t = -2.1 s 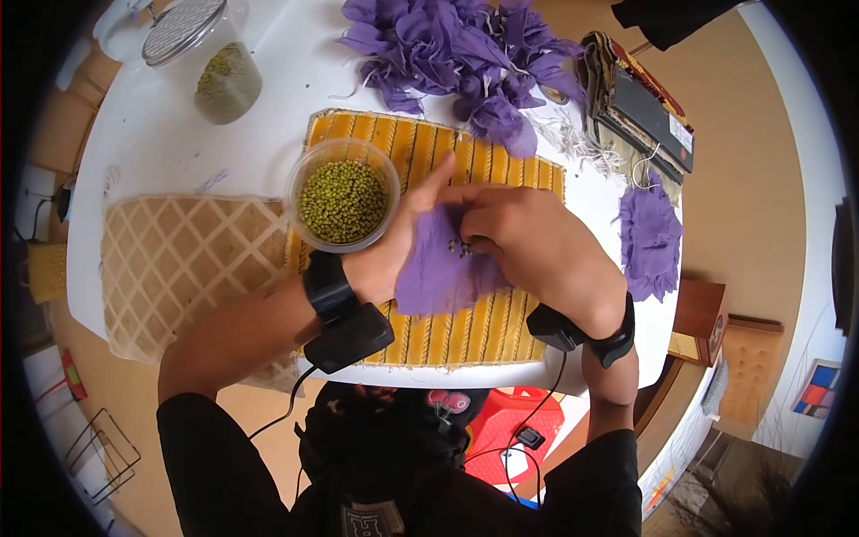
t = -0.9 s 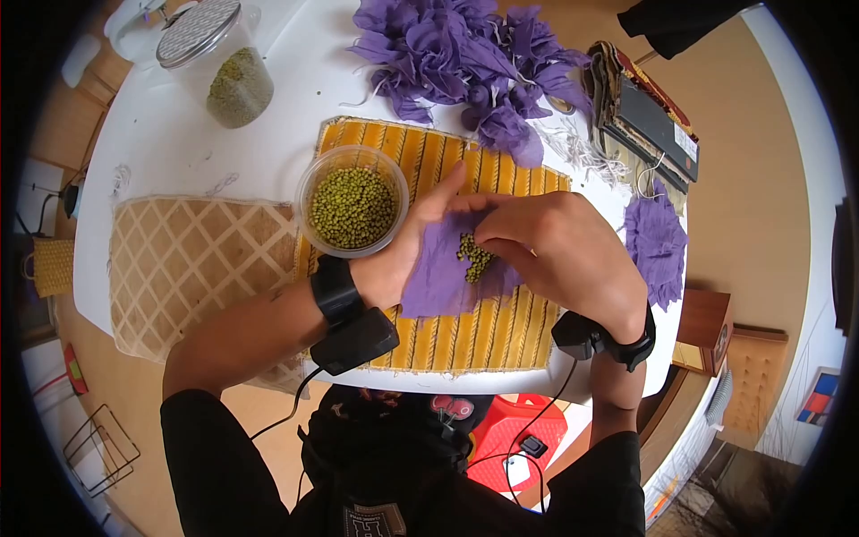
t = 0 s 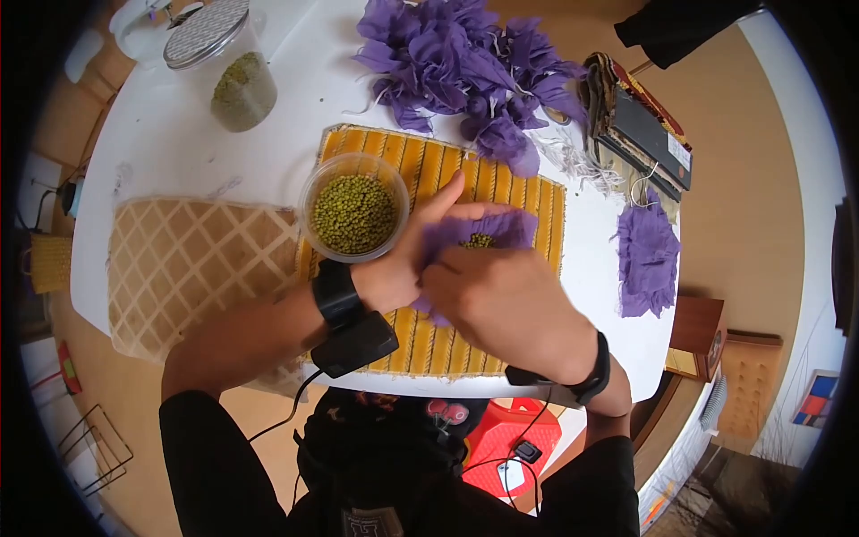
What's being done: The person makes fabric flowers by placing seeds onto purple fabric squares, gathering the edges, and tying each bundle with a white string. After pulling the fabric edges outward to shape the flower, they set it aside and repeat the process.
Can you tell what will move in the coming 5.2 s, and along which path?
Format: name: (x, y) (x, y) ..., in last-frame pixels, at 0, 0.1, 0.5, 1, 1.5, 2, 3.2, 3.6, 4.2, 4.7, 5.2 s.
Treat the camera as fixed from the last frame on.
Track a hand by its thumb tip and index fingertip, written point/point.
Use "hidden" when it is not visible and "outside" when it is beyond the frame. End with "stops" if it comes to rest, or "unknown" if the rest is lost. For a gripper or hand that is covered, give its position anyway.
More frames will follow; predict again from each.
purple fabric square: (470, 236) (467, 241) (504, 242) (506, 247) (519, 242) (532, 232) (518, 228) (514, 229) (515, 230) (515, 222) (518, 230)
left hand: (462, 177)/(516, 223) (460, 173)/(520, 214) (488, 188)/(526, 205) (501, 237)/(519, 220) (506, 256)/(522, 220) (500, 240)/(522, 212) (500, 238)/(502, 232) (496, 234)/(501, 226) (497, 236)/(499, 227) (503, 239)/(505, 223) (498, 236)/(503, 215)
right hand: (444, 301)/(454, 289) (474, 281)/(483, 272) (547, 236)/(545, 224) (521, 263)/(517, 232) (536, 248)/(535, 239) (557, 242)/(558, 233) (550, 240)/(542, 216) (541, 241)/(539, 220) (549, 241)/(546, 224) (537, 238)/(537, 208) (535, 242)/(532, 214)

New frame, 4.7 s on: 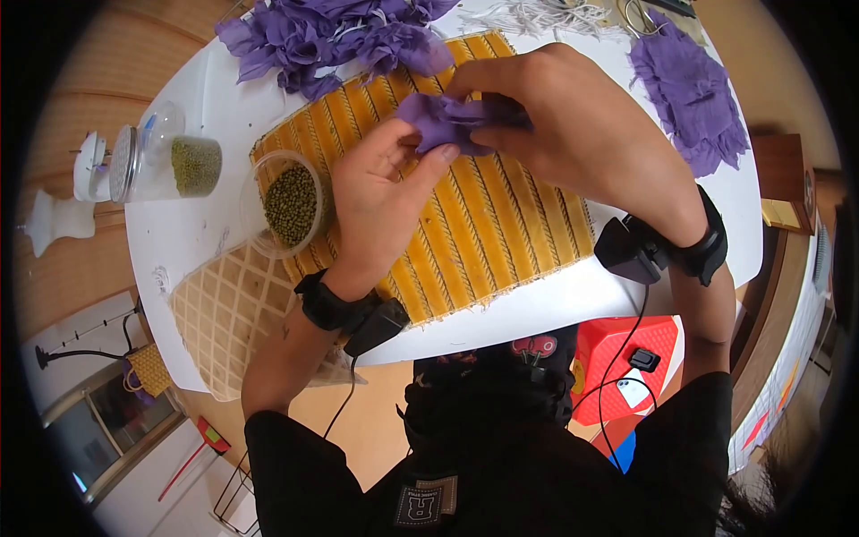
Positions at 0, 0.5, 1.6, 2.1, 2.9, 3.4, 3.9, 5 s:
purple fabric square: (454, 124) (464, 130) (452, 142) (435, 137) (430, 128) (415, 128) (413, 139) (462, 124)
left hand: (455, 150)/(451, 130) (449, 149)/(445, 123) (495, 202)/(475, 158) (460, 168)/(473, 152) (458, 151)/(475, 177) (442, 141)/(478, 176) (464, 159)/(475, 173) (469, 166)/(477, 184)
right hand: (489, 128)/(461, 95) (486, 135)/(462, 105) (450, 148)/(438, 126) (463, 132)/(441, 92) (458, 136)/(436, 96) (475, 141)/(468, 131) (490, 132)/(471, 125) (480, 117)/(455, 94)

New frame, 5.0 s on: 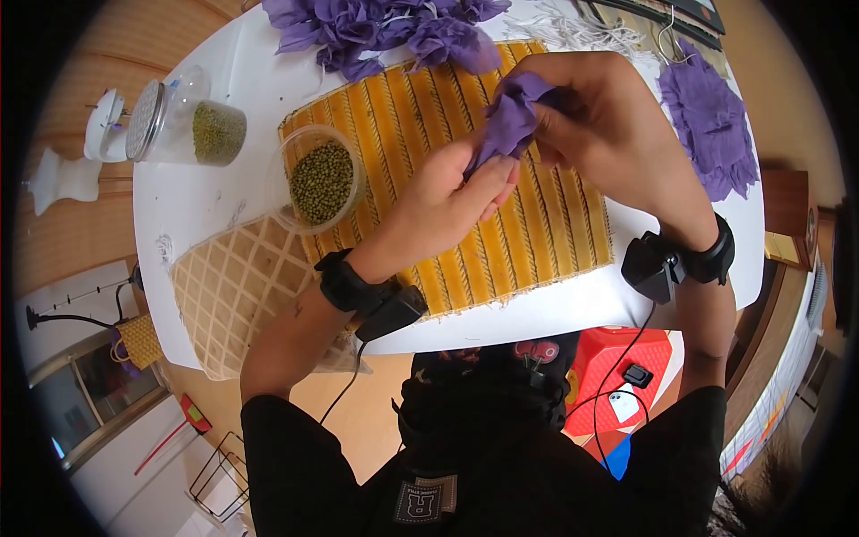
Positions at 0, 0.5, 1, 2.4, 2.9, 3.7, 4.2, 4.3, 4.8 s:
purple fabric square: (509, 124) (510, 104) (513, 153) (528, 124) (523, 136) (488, 158) (502, 151) (509, 148) (512, 167)
left hand: (510, 164)/(513, 183) (495, 141)/(498, 175) (493, 144)/(494, 192) (507, 152)/(513, 166) (512, 156)/(507, 165) (479, 117)/(502, 164) (508, 156)/(503, 134) (506, 157)/(501, 138) (490, 174)/(473, 168)
right hand: (530, 119)/(508, 95) (546, 76)/(527, 61) (507, 169)/(482, 133) (533, 108)/(516, 106) (523, 116)/(515, 129) (524, 137)/(521, 117) (514, 126)/(534, 163) (512, 131)/(524, 166) (525, 119)/(526, 136)

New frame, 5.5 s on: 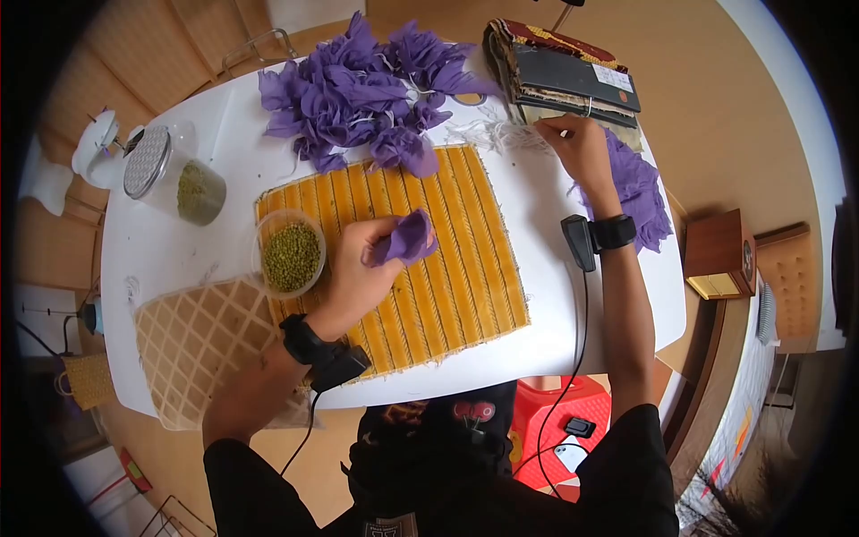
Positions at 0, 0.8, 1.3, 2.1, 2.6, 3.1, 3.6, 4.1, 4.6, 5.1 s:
purple fabric square: (408, 239) (389, 221) (391, 217) (386, 223) (391, 234) (387, 229) (384, 226) (377, 217) (385, 231) (399, 245)
white string: hidden (430, 292) (426, 258) (431, 240) (434, 250) (431, 245) (429, 250) (413, 244) (434, 245) (444, 247)
left hand: (416, 248)/(424, 233) (413, 227)/(420, 219) (419, 233)/(422, 229) (419, 232)/(423, 223) (424, 238)/(425, 227) (419, 239)/(417, 232) (414, 240)/(412, 232) (402, 221)/(399, 212) (419, 237)/(416, 228) (429, 250)/(424, 242)
right hand: (543, 132)/(542, 126) (472, 256)/(463, 244) (441, 228)/(448, 220) (443, 216)/(444, 212) (445, 216)/(442, 209) (439, 221)/(440, 214) (433, 226)/(431, 226) (436, 242)/(434, 239) (462, 239)/(442, 228) (441, 214)/(435, 210)

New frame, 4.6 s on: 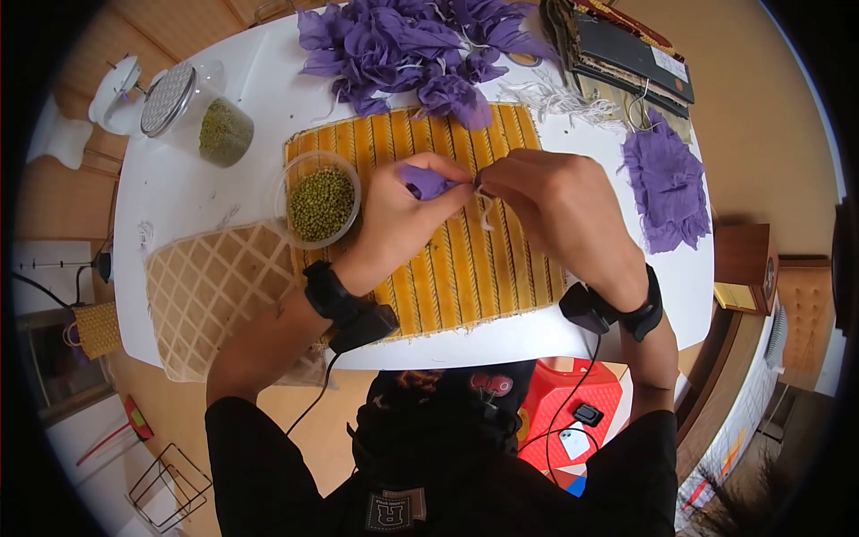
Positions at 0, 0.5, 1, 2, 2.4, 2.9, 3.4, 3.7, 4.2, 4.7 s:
purple fabric square: (429, 183) (444, 198) (440, 186) (422, 163) (421, 174) (423, 173) (424, 177) (425, 171) (422, 169) (419, 164)
white string: (485, 203) (492, 207) (481, 200) (450, 184) (456, 189) (458, 184) (463, 199) (474, 201) (474, 191) (474, 178)
left hand: (466, 192)/(464, 183) (476, 208)/(472, 199) (465, 186)/(471, 167) (452, 163)/(462, 154) (454, 170)/(462, 163) (455, 170)/(464, 164) (462, 180)/(466, 175) (457, 172)/(463, 165) (453, 168)/(459, 160) (451, 164)/(455, 158)
right hand: (515, 200)/(496, 185) (493, 170)/(487, 165) (491, 181)/(483, 177) (491, 200)/(480, 203) (484, 213)/(475, 211) (487, 224)/(486, 221) (493, 198)/(476, 181) (493, 219)/(482, 211) (489, 197)/(499, 194) (495, 197)/(491, 192)

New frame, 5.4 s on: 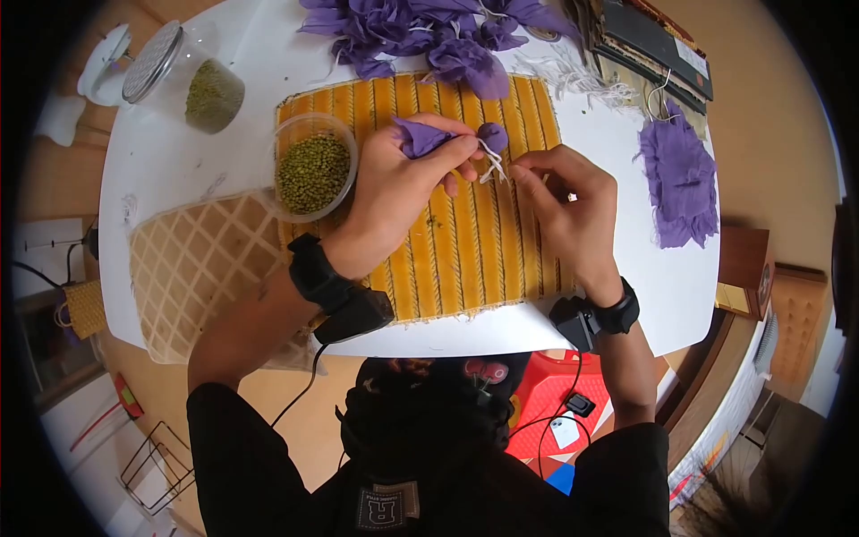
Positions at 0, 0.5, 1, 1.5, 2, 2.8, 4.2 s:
left hand: (468, 140)/(474, 136) (471, 143)/(474, 137) (472, 142)/(474, 137) (472, 147)/(475, 140) (476, 152)/(478, 145) (472, 145)/(472, 137) (484, 162)/(482, 151)
right hand: (516, 178)/(523, 166) (510, 186)/(518, 168) (509, 183)/(514, 169) (520, 175)/(527, 186) (529, 161)/(528, 190) (495, 196)/(515, 182) (508, 174)/(517, 157)

